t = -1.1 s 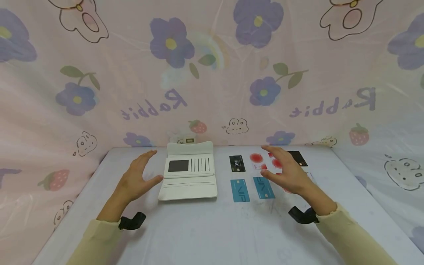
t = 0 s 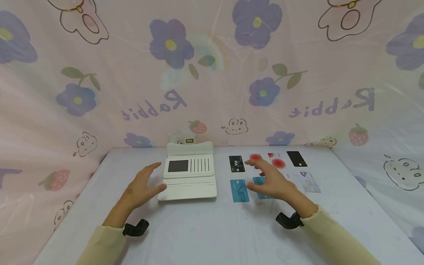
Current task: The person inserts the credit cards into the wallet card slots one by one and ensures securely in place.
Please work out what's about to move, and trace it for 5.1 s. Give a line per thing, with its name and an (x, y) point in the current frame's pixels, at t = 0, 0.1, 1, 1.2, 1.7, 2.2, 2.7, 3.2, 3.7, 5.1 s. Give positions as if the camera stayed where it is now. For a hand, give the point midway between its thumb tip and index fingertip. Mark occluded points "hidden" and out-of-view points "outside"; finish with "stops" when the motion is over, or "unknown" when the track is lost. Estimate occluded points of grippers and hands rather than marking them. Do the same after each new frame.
blue VIP card: (239, 191) (239, 191) (239, 191) (239, 191) (239, 190) (240, 190) (239, 190) (240, 189) (241, 189) (207, 175)
left hand: (164, 175) (165, 176) (167, 182) (168, 184) (170, 185) stops
right hand: (248, 174) (247, 176) (239, 188) (238, 189) (237, 190) (236, 189) (236, 189) (237, 183) (238, 178) (216, 170)

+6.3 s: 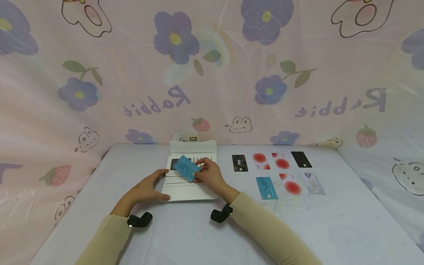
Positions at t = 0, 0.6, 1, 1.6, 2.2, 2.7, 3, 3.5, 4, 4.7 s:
blue VIP card: (187, 169) (185, 169) (184, 170) (184, 170) (182, 172) (180, 174) (179, 176) stops
right hand: (195, 171) (192, 171) (193, 172) (192, 173) (190, 173) (189, 174) stops

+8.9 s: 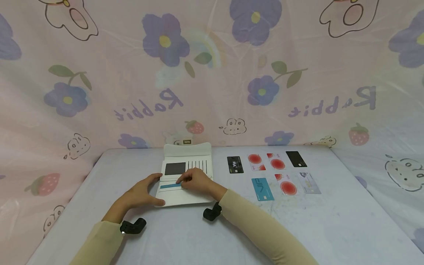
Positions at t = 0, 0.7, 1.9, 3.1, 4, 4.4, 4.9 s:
right hand: (181, 186) (179, 183) (193, 178) (219, 176) (236, 177) (245, 180) (254, 183)

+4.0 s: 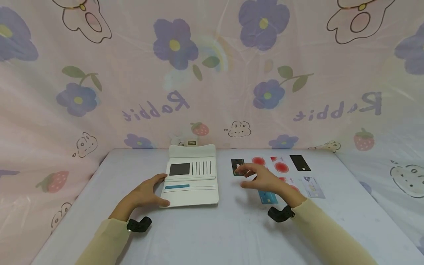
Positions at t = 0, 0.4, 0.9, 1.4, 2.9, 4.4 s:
blue VIP card: (267, 194) (267, 194) (267, 194) (267, 192) (266, 190) (260, 187)
right hand: (240, 180) (249, 182) (258, 186) (261, 189) (261, 190) (260, 175)

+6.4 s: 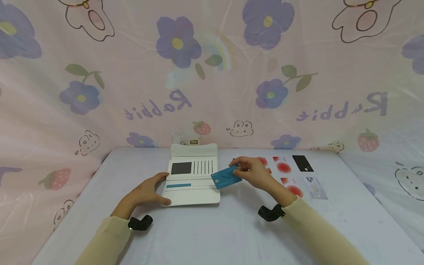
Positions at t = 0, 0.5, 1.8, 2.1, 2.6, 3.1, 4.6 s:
blue VIP card: (227, 177) (211, 175) (189, 174) (186, 175) (184, 176) (184, 176) (179, 182)
right hand: (233, 170) (219, 170) (198, 175) (196, 176) (192, 178) (192, 180) (187, 181)

